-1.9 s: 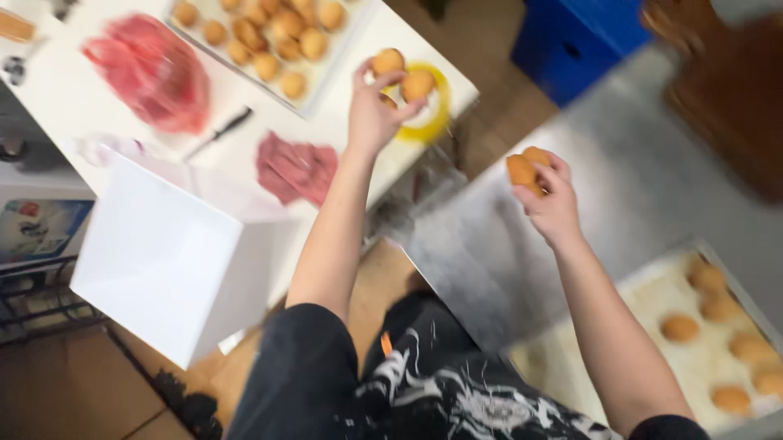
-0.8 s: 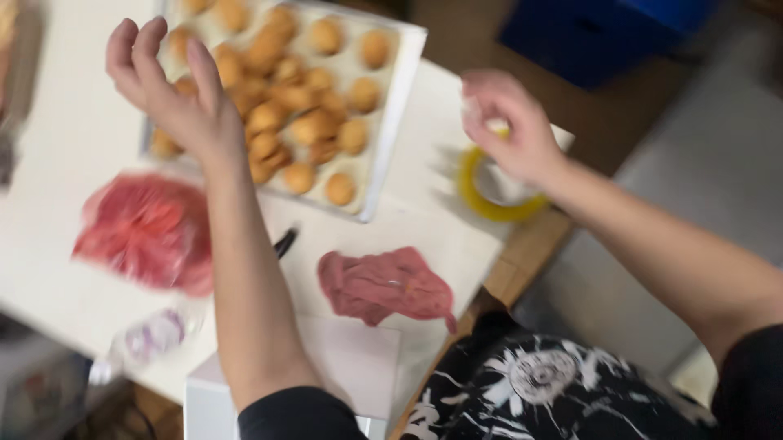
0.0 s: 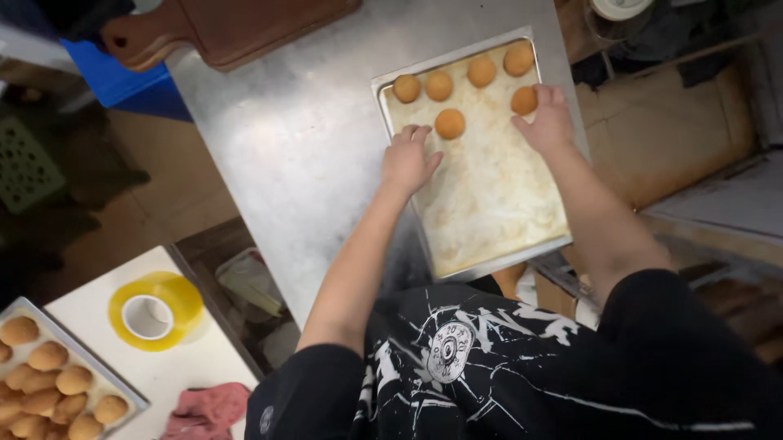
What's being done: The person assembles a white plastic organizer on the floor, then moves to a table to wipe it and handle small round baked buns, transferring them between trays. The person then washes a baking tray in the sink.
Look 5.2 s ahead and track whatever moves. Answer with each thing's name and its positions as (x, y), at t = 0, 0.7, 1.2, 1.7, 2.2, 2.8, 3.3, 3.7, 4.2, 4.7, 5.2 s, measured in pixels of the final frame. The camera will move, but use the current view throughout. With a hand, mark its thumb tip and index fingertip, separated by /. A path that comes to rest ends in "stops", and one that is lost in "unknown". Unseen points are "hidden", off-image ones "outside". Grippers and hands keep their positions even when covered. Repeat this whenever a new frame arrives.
three round golden buns: (432, 99) (428, 107) (434, 113) (436, 124) (424, 103) (442, 136) (455, 196) (454, 185) (401, 209) (373, 240) (345, 259)
three round golden buns: (509, 77) (502, 84) (507, 92) (508, 107) (477, 84) (505, 151) (493, 186) (497, 177) (479, 157) (467, 144) (461, 140)
left hand: (441, 155)/(428, 126) (439, 151)/(443, 116) (451, 160)/(451, 122) (454, 191)/(450, 152) (434, 139)/(415, 90) (444, 163)/(434, 126) (448, 243)/(452, 213) (453, 223)/(451, 193) (418, 242)/(401, 212) (402, 264)/(380, 238) (380, 278)/(359, 252)
right hand: (517, 132)/(539, 100) (498, 147)/(491, 119) (503, 140)/(500, 107) (500, 162)/(493, 133) (471, 130)/(479, 85) (498, 175)/(497, 146) (509, 231)/(493, 210) (486, 222)/(473, 196) (472, 204)/(464, 177) (468, 178)/(461, 149) (463, 164)/(460, 135)

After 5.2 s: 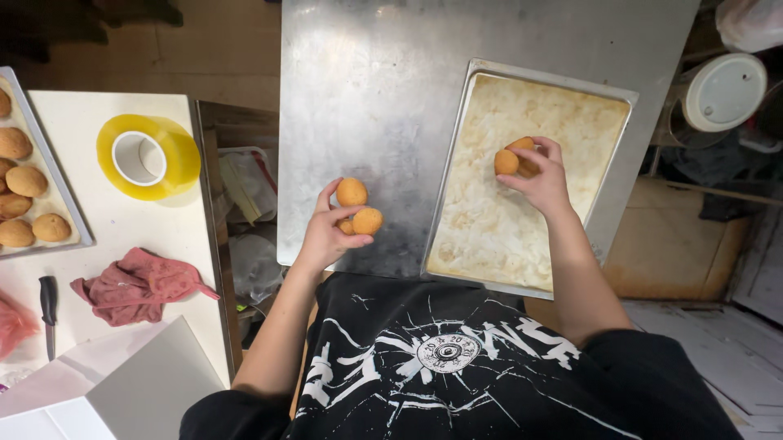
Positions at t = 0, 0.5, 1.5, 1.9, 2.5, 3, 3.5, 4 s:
three round golden buns: (357, 208) (352, 211) (432, 164) (400, 180) (391, 188) (231, 185) outside outside
three round golden buns: (516, 158) (499, 148) (483, 158) (475, 147) (467, 125) (478, 119) (501, 101) (509, 97)
left hand: (373, 240)/(365, 207) (367, 245)/(360, 211) (435, 187)/(435, 166) (403, 201)/(402, 186) (398, 211)/(396, 193) (263, 206)/(237, 181) (15, 269)/outside outside
right hand: (498, 180)/(510, 153) (483, 171)/(497, 144) (469, 191)/(478, 163) (464, 181)/(472, 153) (448, 165)/(459, 135) (449, 151)/(474, 122) (470, 120)/(499, 103) (500, 87)/(510, 98)

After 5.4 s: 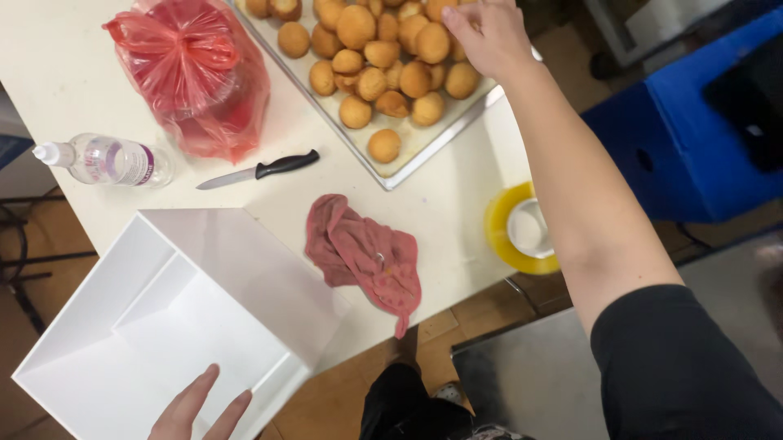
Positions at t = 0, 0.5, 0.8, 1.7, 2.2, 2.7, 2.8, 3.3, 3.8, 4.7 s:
metal tray piled with buns: (377, 55) (377, 55) (389, 44) (378, 9) (378, 9) (378, 9) (378, 9) (378, 9) hidden hidden
left hand: (242, 412)/(230, 380) (445, 370)/(443, 329) (451, 165)/(443, 138) (450, 147)/(444, 126) outside/(539, 423) outside outside outside outside outside
right hand: (451, 20)/(460, 23) (648, 319)/(618, 306) outside outside outside outside outside outside outside outside

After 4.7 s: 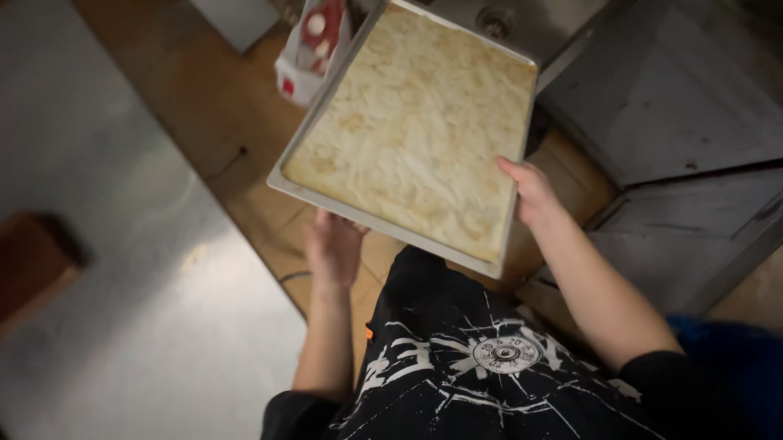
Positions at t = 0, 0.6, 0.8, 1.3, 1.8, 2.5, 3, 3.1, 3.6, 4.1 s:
rectangular metal baking tray: (410, 132) (480, 34) (484, 31) (494, 67) (492, 47) (474, 54) (475, 46) (476, 46) (486, 43) (475, 58)
stained cream baking liner sheet: (410, 132) (480, 34) (484, 31) (494, 67) (492, 47) (474, 54) (475, 46) (476, 46) (486, 43) (475, 58)
dark red scrubbing cloth: hidden hidden outside outside outside outside outside outside outside (529, 6)
left hand: (320, 218)/(346, 190) (458, 71)/(446, 57) (456, 69)/(450, 70) (462, 122)/(440, 127) (460, 97)/(452, 106) (436, 97)/(441, 102) (435, 89)/(441, 97) (435, 89)/(441, 96) (438, 95)/(440, 96) (422, 111)/(430, 112)
right hand: (509, 164)/(493, 163) (628, 17)/(613, 49) outside outside (453, 56)/(455, 52) (494, 14)/outside (471, 29)/(472, 17) (492, 33)/(500, 25) (439, 64)/(428, 41) (504, 96)/(502, 92)

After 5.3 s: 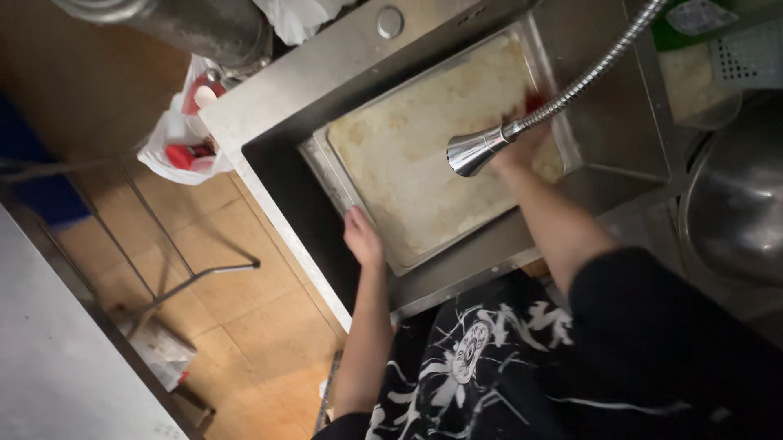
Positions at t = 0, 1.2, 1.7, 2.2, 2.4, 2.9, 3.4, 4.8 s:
rectangular metal baking tray: (440, 147) (445, 140) (446, 142) (399, 175) (409, 179) (431, 153) (439, 150) (439, 150)
stained cream baking liner sheet: (440, 147) (445, 140) (446, 141) (400, 170) (410, 174) (432, 151) (445, 159) (454, 147)
dark red scrubbing cloth: (535, 108) (402, 151) (439, 186) (426, 178) (413, 136) (520, 112) (507, 97) (469, 83)
left hand: (354, 202)/(362, 208) (381, 149)/(374, 142) (393, 193)/(372, 197) (348, 215)/(352, 236) (347, 216)/(359, 240) (370, 200)/(334, 196) (362, 145)/(348, 144) (410, 225)/(405, 196)
right hand: (467, 125)/(495, 105) (395, 150)/(393, 152) (399, 155)/(402, 154) (398, 182)/(410, 157) (404, 165)/(408, 135) (490, 99)/(494, 78) (498, 82)/(504, 84) (433, 133)/(433, 106)

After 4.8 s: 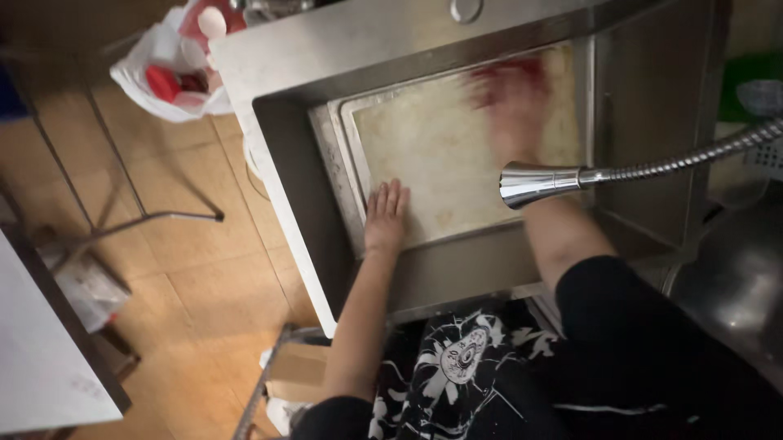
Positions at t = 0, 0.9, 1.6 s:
stained cream baking liner sheet: (467, 144) (458, 134) (514, 146)
dark red scrubbing cloth: (508, 83) (415, 171) outside
left hand: (403, 214)/(405, 182) (398, 176)/(371, 181) (461, 115)/(461, 122)
right hand: (455, 126)/(463, 97) (443, 136)/(427, 143) outside

